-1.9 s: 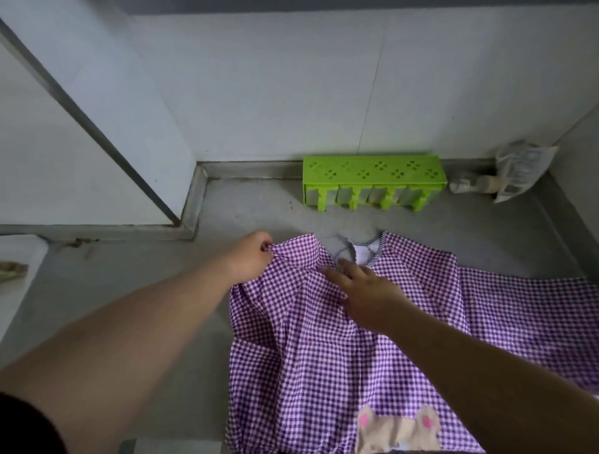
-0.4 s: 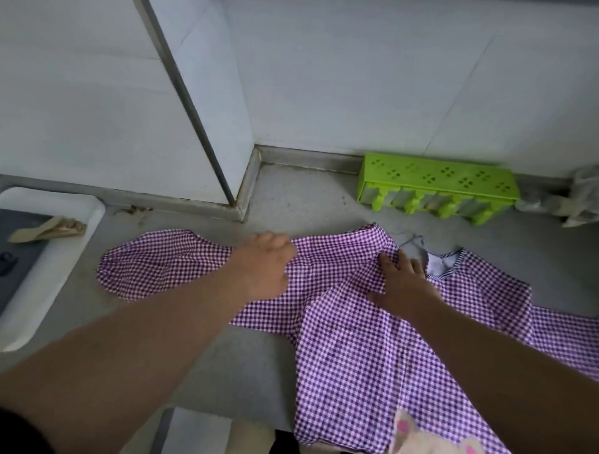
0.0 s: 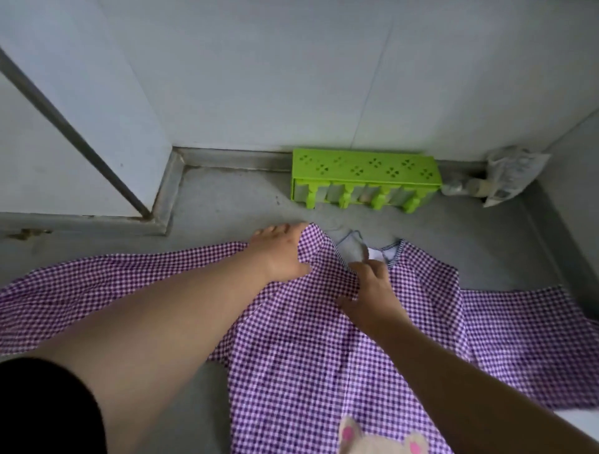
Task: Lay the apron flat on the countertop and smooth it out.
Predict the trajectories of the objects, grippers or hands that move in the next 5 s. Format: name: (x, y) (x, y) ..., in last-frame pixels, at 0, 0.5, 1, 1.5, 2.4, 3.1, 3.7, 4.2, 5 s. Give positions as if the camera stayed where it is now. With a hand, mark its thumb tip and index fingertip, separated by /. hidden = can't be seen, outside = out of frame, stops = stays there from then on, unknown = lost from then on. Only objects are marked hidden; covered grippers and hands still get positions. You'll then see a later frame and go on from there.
purple gingham long-sleeved apron: (351, 374) (354, 371) (357, 367) (357, 366) (343, 358) (348, 343) (340, 331) (340, 339) (328, 354)
left hand: (314, 266)/(305, 220) (331, 242)/(340, 238) (337, 243)/(350, 238) (324, 217)/(312, 216) (205, 255)/(191, 245) (285, 315)/(279, 260) (232, 295)/(209, 314) (253, 349)/(261, 344) (253, 360)/(260, 375)
right hand: (339, 300)/(352, 262) (356, 301)/(376, 264) (360, 298)/(372, 255) (360, 299)/(360, 249) (348, 294)/(349, 243) (355, 282)/(374, 238) (323, 350)/(327, 283) (319, 391)/(330, 315) (319, 393)/(324, 314)

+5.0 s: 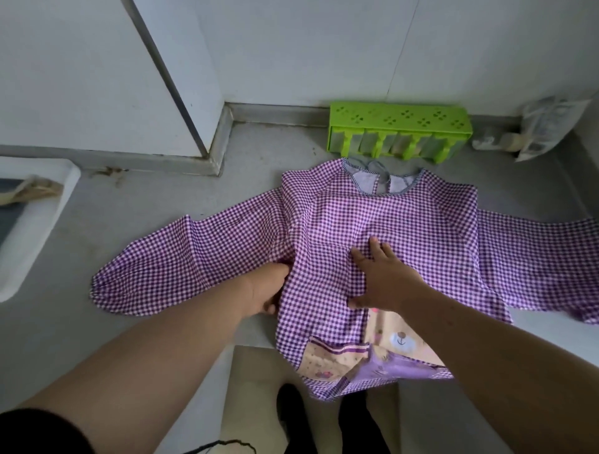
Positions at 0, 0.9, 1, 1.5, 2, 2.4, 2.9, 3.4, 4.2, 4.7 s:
purple gingham long-sleeved apron: (356, 271) (355, 268) (356, 269) (348, 271) (347, 268) (346, 265) (336, 264) (348, 265) (363, 275) (355, 271)
left hand: (291, 271)/(298, 282) (280, 321)/(280, 303) (279, 341)/(279, 321) (266, 385)/(255, 383) (246, 326)/(231, 325) (185, 285)/(184, 257) (257, 284)/(248, 255) (301, 325)/(302, 255) (303, 340)/(311, 257) (258, 304)/(226, 286)
right hand: (347, 304)/(353, 243) (332, 292)/(355, 236) (333, 293)/(357, 236) (331, 290)/(356, 234) (329, 287)/(355, 234) (330, 288)/(348, 238) (340, 300)/(342, 247) (399, 285)/(421, 263) (498, 330)/(500, 304) (366, 319)/(377, 264)

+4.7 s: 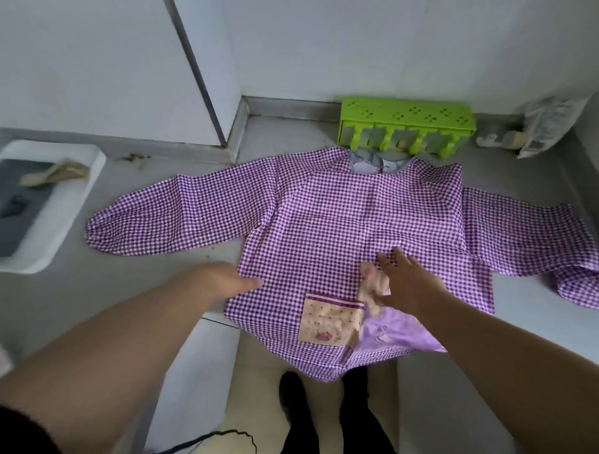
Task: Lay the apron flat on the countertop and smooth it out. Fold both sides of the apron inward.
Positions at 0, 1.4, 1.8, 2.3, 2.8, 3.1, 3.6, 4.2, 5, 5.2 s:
purple gingham long-sleeved apron: (360, 253) (357, 250) (361, 246) (354, 249) (356, 248) (342, 249) (326, 248) (319, 242) (326, 246) (326, 236)
left hand: (271, 279)/(240, 265) (255, 308)/(220, 320) (272, 261)/(282, 213) (281, 240)/(258, 210) (281, 249)/(258, 202) (256, 251)/(251, 201) (239, 238)/(226, 193) (138, 232)/(153, 249) (161, 169)/(181, 180) (227, 133)/(229, 148)
right hand: (370, 297)/(381, 248) (360, 288)/(379, 240) (372, 261)/(379, 224) (378, 228)/(375, 205) (370, 217)/(359, 185) (333, 237)/(346, 190) (303, 244)/(313, 195) (301, 241)/(312, 190) (331, 234)/(357, 200) (335, 231)/(352, 197)

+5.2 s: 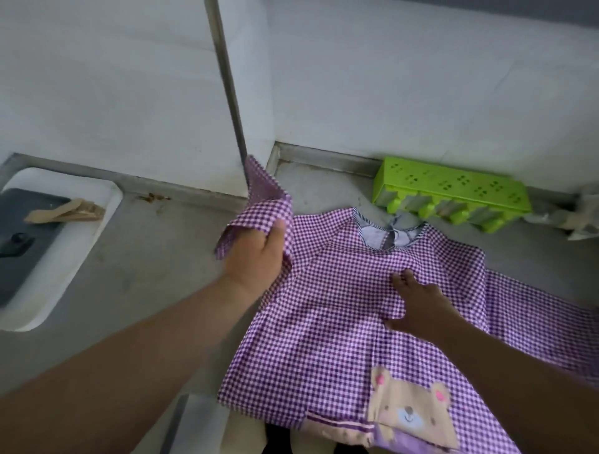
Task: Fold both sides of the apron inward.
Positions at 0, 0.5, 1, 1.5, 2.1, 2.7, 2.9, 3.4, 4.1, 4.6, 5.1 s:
purple gingham long-sleeved apron: (374, 332) (397, 342) (395, 343) (396, 343) (392, 341) (377, 344) (375, 349) (375, 349) (384, 318) (391, 321) (404, 334)
left hand: (280, 212)/(275, 220) (338, 318)/(345, 291) (349, 294)/(346, 292) (358, 307)/(349, 261) (343, 288)/(339, 249) (303, 258)/(292, 234) (287, 252)/(290, 238) (305, 255)/(302, 237) (354, 302)/(373, 265) (373, 309)/(408, 286) (377, 329)/(416, 295)
right hand: (379, 318)/(395, 271) (433, 290)/(422, 271) (406, 290)/(404, 272) (458, 274)/(441, 308) (426, 286)/(419, 282) (438, 318)/(444, 288) (458, 297)/(450, 295) (407, 328)/(427, 288) (412, 304)/(427, 248) (432, 322)/(434, 285) (555, 373)/(578, 393)

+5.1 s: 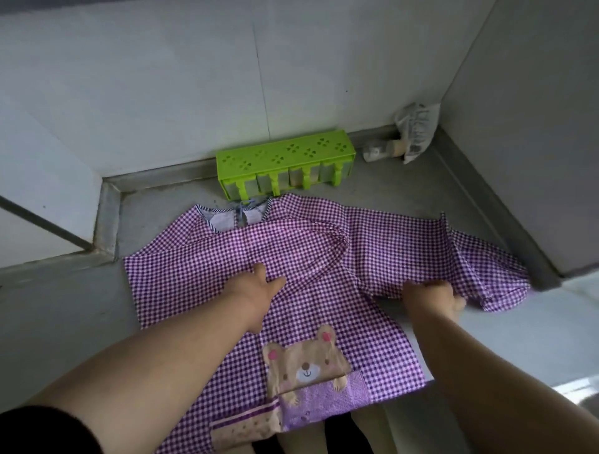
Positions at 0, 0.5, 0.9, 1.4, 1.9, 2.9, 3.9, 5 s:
purple gingham long-sleeved apron: (281, 314) (281, 309) (274, 310) (264, 317) (261, 321) (255, 321) (268, 293) (256, 348)
left hand: (252, 322)/(284, 272) (254, 320)/(286, 276) (252, 317)/(273, 276) (222, 304)/(217, 292) (177, 278)/(175, 282) (162, 288)/(163, 289) (207, 341)/(207, 296) outside
right hand: (407, 286)/(434, 292) (434, 249)/(441, 255) (398, 195)/(398, 210) (292, 296)/(283, 296) (277, 319)/(258, 272) (289, 312)/(285, 267) (279, 359)/(259, 311) (264, 411)/(270, 346)

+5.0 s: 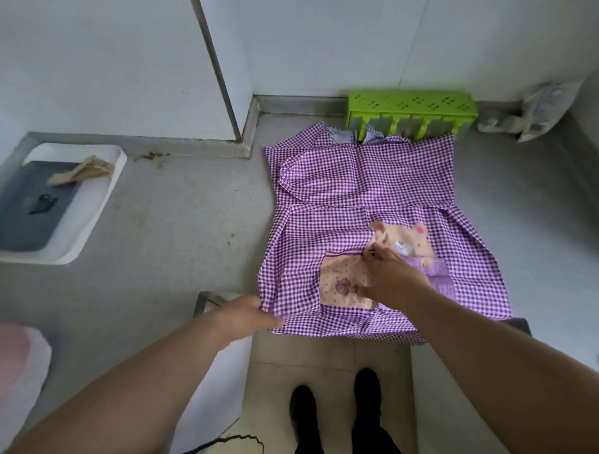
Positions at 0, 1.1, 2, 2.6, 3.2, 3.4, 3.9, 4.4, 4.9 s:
purple gingham long-sleeved apron: (365, 234) (370, 259) (390, 263) (391, 250) (383, 246) (369, 248) (382, 205) (370, 191) (366, 199)
left hand: (291, 315)/(285, 309) (291, 250)/(292, 259) (300, 256)/(300, 268) (290, 224)/(311, 210) (288, 228)/(289, 238) (289, 187)/(306, 208) (273, 141)/(288, 159) (270, 114)/(280, 132) (287, 181)/(267, 179)
right hand: (355, 287)/(367, 246) (492, 290)/(482, 296) (501, 288)/(491, 291) (508, 274)/(483, 250) (498, 260)/(470, 256) (498, 245)/(477, 259) (506, 174)/(501, 192) (459, 133)/(460, 146) (443, 174)/(465, 151)

